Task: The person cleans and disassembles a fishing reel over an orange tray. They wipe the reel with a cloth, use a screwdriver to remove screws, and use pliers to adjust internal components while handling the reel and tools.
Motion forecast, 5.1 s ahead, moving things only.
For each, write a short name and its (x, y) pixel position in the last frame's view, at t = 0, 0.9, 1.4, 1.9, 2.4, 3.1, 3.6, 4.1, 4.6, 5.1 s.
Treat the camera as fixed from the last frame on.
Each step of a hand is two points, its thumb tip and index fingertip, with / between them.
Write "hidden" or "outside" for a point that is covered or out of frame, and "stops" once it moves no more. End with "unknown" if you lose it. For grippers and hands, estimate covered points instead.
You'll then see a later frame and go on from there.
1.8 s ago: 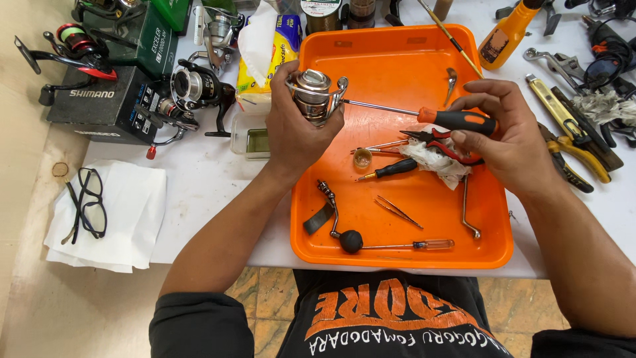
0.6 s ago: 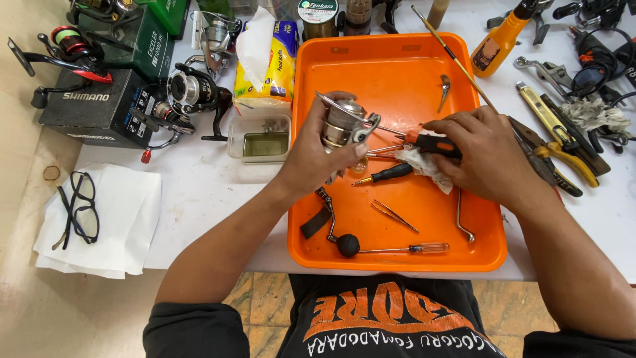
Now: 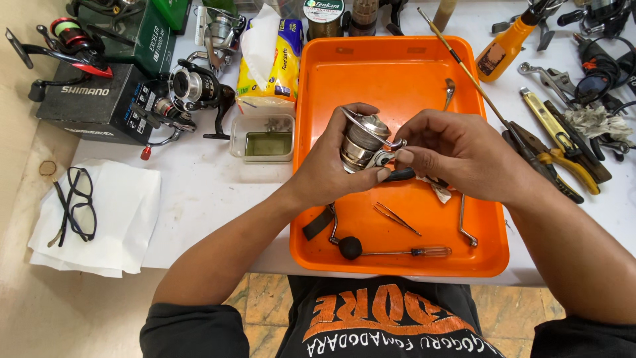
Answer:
silver spinning fishing reel: (365, 145) (371, 146) (370, 147) (370, 149) (370, 166) (371, 186) (374, 186) (375, 183) stops
orange and black handled screwdriver: (405, 138) (372, 131) stops
left hand: (385, 174)/(375, 117) (388, 171)/(383, 114) (389, 175)/(376, 101) (381, 165)/(378, 104) (377, 167)/(391, 119) (379, 180)/(404, 152) (381, 189)/(409, 144) (387, 189)/(408, 141) (388, 182)/(406, 135) (389, 182)/(402, 131)
right hand: (401, 157)/(397, 150) (406, 143)/(402, 160) (407, 136)/(404, 154) (404, 140)/(401, 163) (395, 167)/(403, 166) (394, 174)/(393, 159) (395, 170)/(401, 156) (400, 163)/(400, 159) (407, 158)/(396, 151) (400, 167)/(399, 149)

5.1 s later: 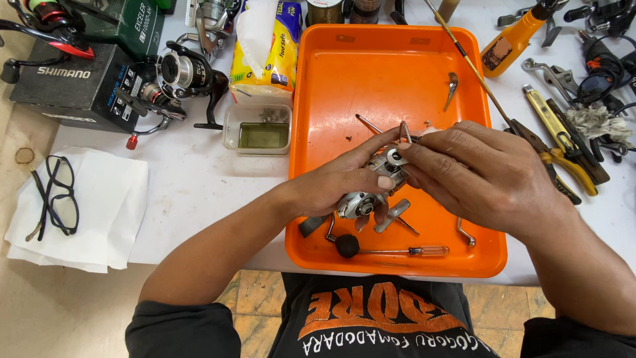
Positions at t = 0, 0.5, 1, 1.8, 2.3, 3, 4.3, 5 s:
silver spinning fishing reel: (380, 179) (380, 181) (382, 176) (376, 168) (342, 122) (354, 138) (378, 177) (373, 175)
metal tweezers: (402, 221) (402, 221) (402, 221) (402, 221) (396, 216) (413, 172) (419, 145) (417, 174)
left hand: (393, 182)/(406, 127) (388, 152)/(405, 119) (384, 150)/(404, 115) (380, 137)/(397, 117) (325, 98)/(345, 72) (334, 108)/(374, 83) (378, 149)/(403, 121) (373, 151)/(397, 118)
right hand: (406, 167)/(406, 148) (403, 165)/(404, 148) (415, 154)/(406, 139) (403, 146)/(410, 121) (395, 216)/(414, 202) (427, 184)/(427, 169) (405, 158)/(415, 139) (421, 177)/(431, 162)

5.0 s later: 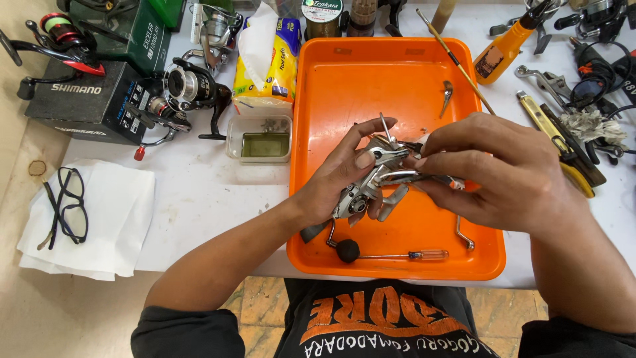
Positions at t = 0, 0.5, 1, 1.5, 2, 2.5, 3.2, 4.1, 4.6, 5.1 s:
silver spinning fishing reel: (370, 179) (374, 185) (374, 176) (373, 179) (368, 169) (365, 151) (375, 171) (377, 170) (374, 164) (361, 152)
metal tweezers: (409, 176) (400, 159) (400, 158) (398, 156) (415, 167) (414, 175) (421, 179) (419, 181) (422, 171) (427, 160)
left hand: (369, 155)/(392, 125) (374, 155)/(400, 131) (377, 161)/(393, 118) (375, 160)/(395, 106) (376, 161)/(396, 117) (369, 159)/(373, 107) (398, 213)/(384, 122) (397, 212)/(386, 119) (397, 206)/(381, 118) (393, 181)/(365, 115)
right hand: (415, 180)/(424, 165) (402, 171)/(421, 162) (404, 171)/(420, 162) (400, 169)/(414, 161) (409, 173)/(426, 160) (413, 183)/(426, 169) (434, 190)/(444, 170) (436, 186)/(436, 167) (439, 176)/(442, 164) (420, 161)/(430, 156)

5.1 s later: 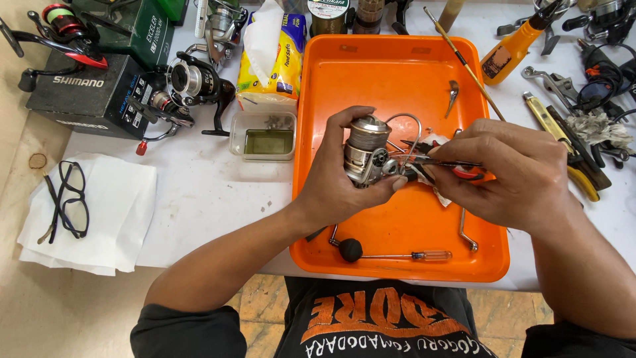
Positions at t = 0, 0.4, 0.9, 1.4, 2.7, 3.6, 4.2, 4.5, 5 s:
silver spinning fishing reel: (368, 152) (364, 152) (365, 153) (370, 157) (368, 153) (369, 154) (371, 156) (377, 160) (388, 173)
metal tweezers: (435, 162) (431, 161) (431, 163) (428, 165) (422, 165) (427, 170) (424, 178) (420, 175) (424, 189)
left hand: (399, 182)/(372, 115) (398, 182)/(366, 118) (398, 183)/(365, 119) (400, 192)/(373, 123) (399, 179)/(363, 118) (400, 178)/(365, 118) (399, 178)/(366, 118) (402, 185)/(376, 123) (405, 206)/(394, 135)
right hand: (428, 163)/(438, 158) (420, 164)/(433, 157) (420, 164)/(433, 158) (426, 166)/(437, 159) (425, 170)/(437, 166) (427, 171)/(437, 167) (424, 183)/(433, 178) (428, 184)/(429, 172) (435, 197)/(434, 182)

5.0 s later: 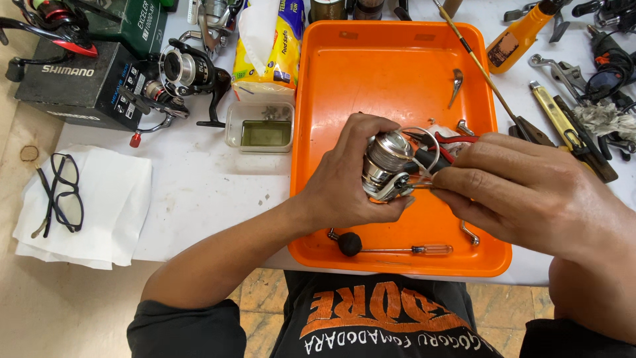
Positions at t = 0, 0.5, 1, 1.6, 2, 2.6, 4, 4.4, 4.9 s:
metal tweezers: (425, 184) (426, 195) (425, 195) (425, 198) (426, 198) (431, 190) (433, 191) (432, 190) (431, 176)
left hand: (405, 201)/(395, 127) (407, 213)/(406, 140) (406, 214)/(407, 142) (406, 216)/(408, 143) (407, 217)/(409, 142) (403, 216)/(407, 144) (405, 210)/(402, 140) (408, 210)/(402, 141) (409, 199)/(391, 129)
right hand: (436, 192)/(436, 177) (440, 206)/(439, 190) (440, 206)/(438, 191) (442, 210)/(437, 193) (439, 207)/(437, 192) (445, 201)/(448, 183) (446, 204)/(449, 185) (446, 202)/(450, 184) (440, 183)/(452, 173)

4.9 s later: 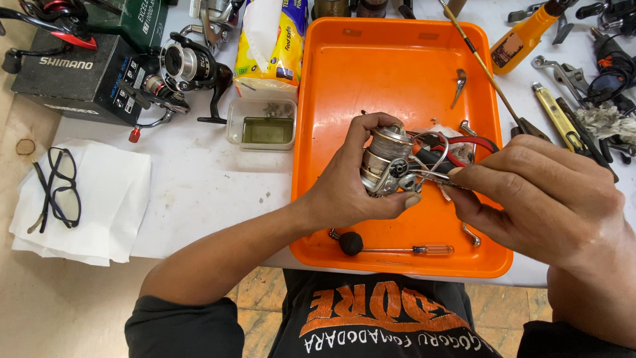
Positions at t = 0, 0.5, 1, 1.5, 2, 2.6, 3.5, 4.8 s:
silver spinning fishing reel: (388, 161) (386, 160) (385, 158) (384, 158) (383, 158) (383, 157) (387, 162) (400, 181)
metal tweezers: (437, 177) (433, 176) (432, 172) (431, 172) (430, 172) (429, 172) (431, 175) (439, 202)
left hand: (413, 200)/(396, 128) (411, 198)/(395, 128) (411, 196)/(394, 126) (411, 194)/(392, 125) (410, 194)/(391, 125) (411, 193)/(392, 126) (412, 199)/(392, 127) (416, 221)/(413, 145)
right hand: (446, 184)/(458, 174) (436, 186)/(454, 176) (441, 180)/(454, 173) (440, 175)/(454, 171) (441, 175)/(452, 172) (440, 177)/(452, 172) (441, 184)/(453, 175) (451, 206)/(448, 190)

